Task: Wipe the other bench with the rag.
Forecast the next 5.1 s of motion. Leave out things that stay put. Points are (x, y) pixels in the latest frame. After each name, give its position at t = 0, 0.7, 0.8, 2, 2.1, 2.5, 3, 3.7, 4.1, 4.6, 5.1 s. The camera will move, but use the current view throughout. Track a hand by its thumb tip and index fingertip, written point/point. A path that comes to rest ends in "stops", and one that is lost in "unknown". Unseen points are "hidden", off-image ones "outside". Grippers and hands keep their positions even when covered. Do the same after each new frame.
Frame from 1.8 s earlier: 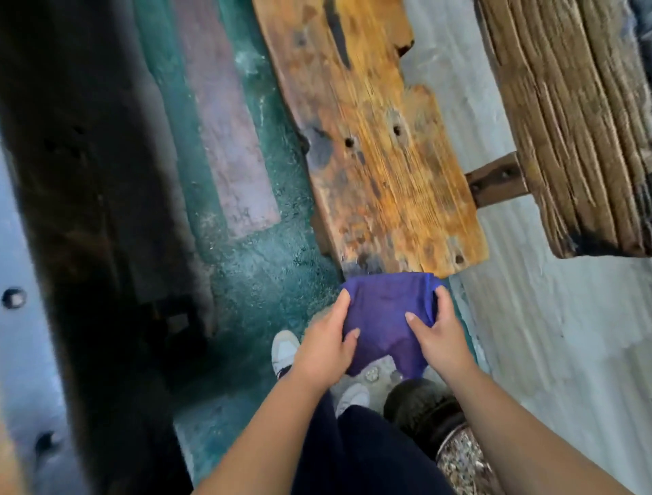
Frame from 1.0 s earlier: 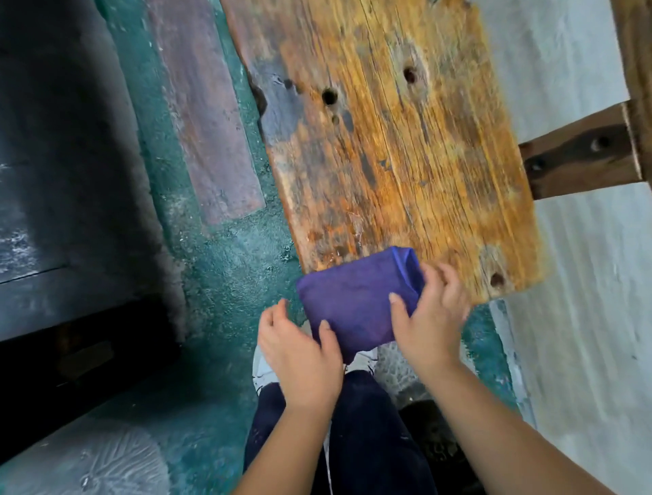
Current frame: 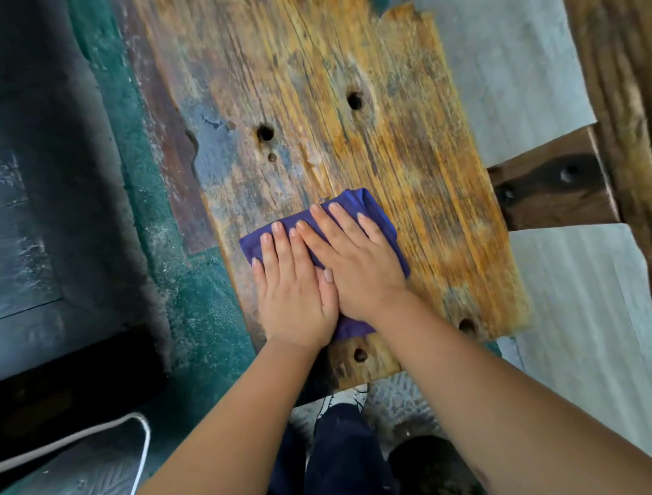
purple rag: (326, 263) (454, 258) (426, 259) (253, 124) (254, 124) (334, 140) (357, 123) outside outside outside (295, 3)
left hand: (323, 269)/(291, 232) (448, 256)/(421, 208) (415, 260)/(387, 214) (242, 128)/(214, 93) (242, 128)/(213, 92) (334, 144)/(303, 105) (347, 123)/(322, 86) outside outside outside (282, 5)/outside
right hand: (321, 265)/(309, 223) (435, 255)/(442, 207) (404, 258)/(409, 211) (245, 137)/(234, 84) (242, 134)/(234, 85) (322, 148)/(324, 103) (339, 135)/(349, 81) outside outside outside outside

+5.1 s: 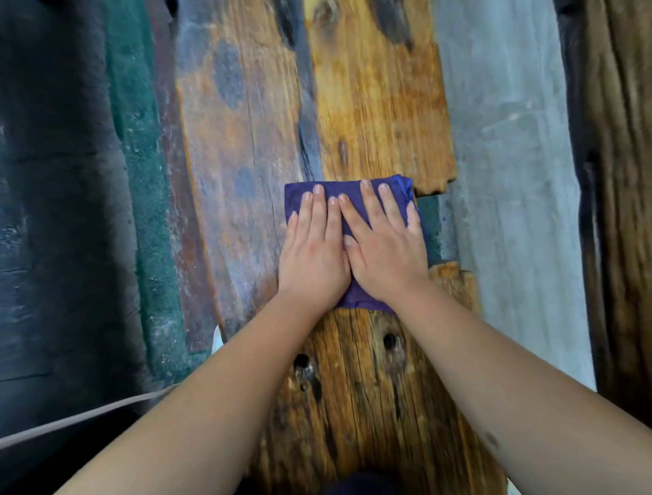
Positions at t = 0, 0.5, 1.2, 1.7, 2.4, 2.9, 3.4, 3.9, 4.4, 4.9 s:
purple rag: (351, 241) (362, 176) (349, 32) (225, 43) (234, 49) outside outside outside outside outside
left hand: (338, 240)/(326, 202) (350, 163)/(339, 123) (334, 7)/outside (185, 39)/(166, 0) (207, 40)/(191, 1) outside outside outside outside outside
right hand: (347, 237)/(347, 199) (357, 163)/(360, 127) (343, 11)/outside (188, 28)/outside (210, 32)/outside outside outside outside outside outside

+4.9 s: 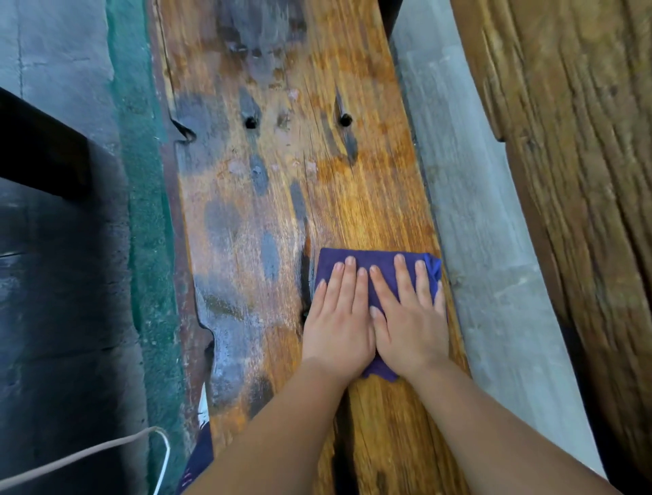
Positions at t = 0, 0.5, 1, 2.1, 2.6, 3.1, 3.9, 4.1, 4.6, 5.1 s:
purple rag: (377, 310) (347, 164) (346, 123) (340, 126) (237, 172) (227, 102) (219, 53) (221, 54) (305, 63) outside
left hand: (366, 310)/(355, 271) (337, 157)/(324, 124) (337, 118)/(323, 90) (325, 123)/(314, 94) (217, 169)/(209, 148) (212, 93)/(197, 74) (207, 52)/(193, 36) (206, 52)/(192, 35) (298, 56)/(288, 32) outside
right hand: (375, 305)/(379, 269) (343, 156)/(341, 125) (341, 121)/(341, 93) (332, 122)/(339, 96) (225, 170)/(226, 140) (219, 98)/(215, 73) (212, 52)/(207, 29) (213, 54)/(208, 30) (304, 60)/(307, 38) outside

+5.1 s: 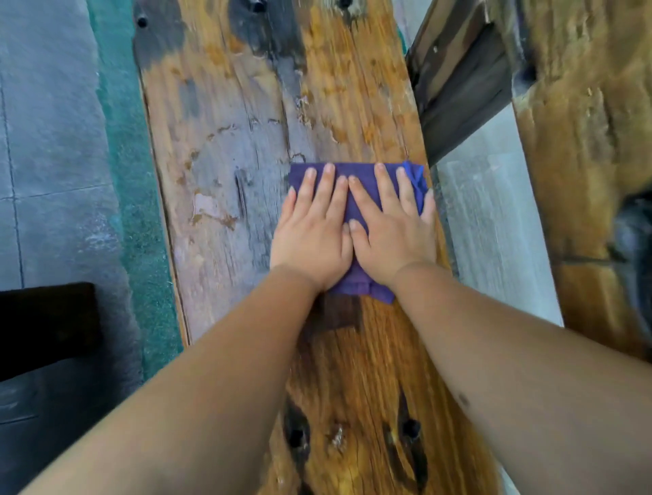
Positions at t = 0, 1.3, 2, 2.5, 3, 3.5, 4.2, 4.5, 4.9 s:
purple rag: (359, 227) (349, 204) (228, 197) (199, 56) (196, 36) (216, 139) (335, 133) (311, 19) (311, 2)
left hand: (346, 223)/(337, 181) (335, 201)/(324, 160) (212, 199)/(198, 163) (183, 50)/(167, 17) (179, 22)/outside (198, 143)/(178, 115) (326, 127)/(313, 89) (301, 12)/outside outside
right hand: (353, 219)/(358, 180) (343, 197)/(348, 158) (218, 195)/(216, 156) (190, 44)/(188, 13) (185, 24)/outside (202, 135)/(193, 97) (332, 122)/(335, 85) (308, 4)/outside outside

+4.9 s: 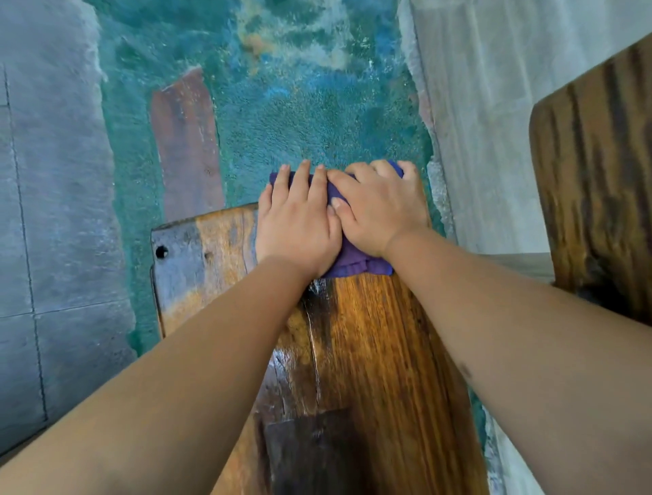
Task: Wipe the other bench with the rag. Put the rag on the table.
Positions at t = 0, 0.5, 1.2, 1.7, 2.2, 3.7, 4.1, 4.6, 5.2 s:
purple rag: (341, 217) (344, 228) outside outside outside hidden hidden hidden hidden
left hand: (329, 205)/(316, 169) (330, 206)/(317, 173) outside/(306, 481) outside outside unknown
right hand: (336, 198)/(333, 176) (339, 199)/(340, 178) outside/(357, 481) outside outside unknown

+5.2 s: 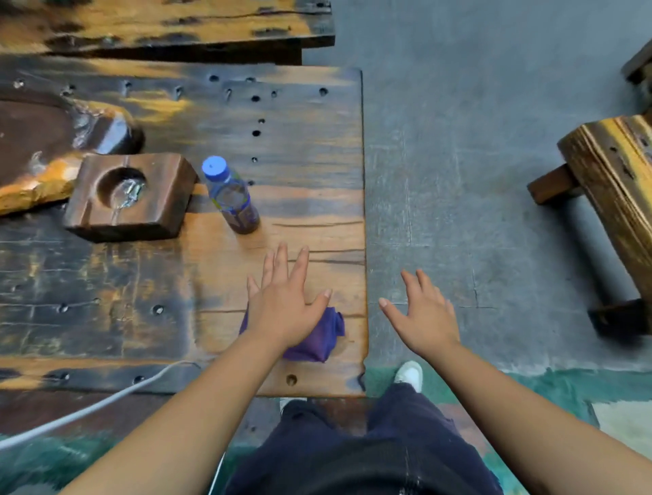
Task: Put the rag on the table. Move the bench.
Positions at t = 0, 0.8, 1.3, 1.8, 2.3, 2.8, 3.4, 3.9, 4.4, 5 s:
left hand: (326, 290)/(302, 246) (461, 129)/(425, 97) outside outside outside outside outside outside outside outside
right hand: (382, 299)/(404, 271) (490, 135)/(489, 106) (455, 11)/outside outside outside outside outside outside outside outside

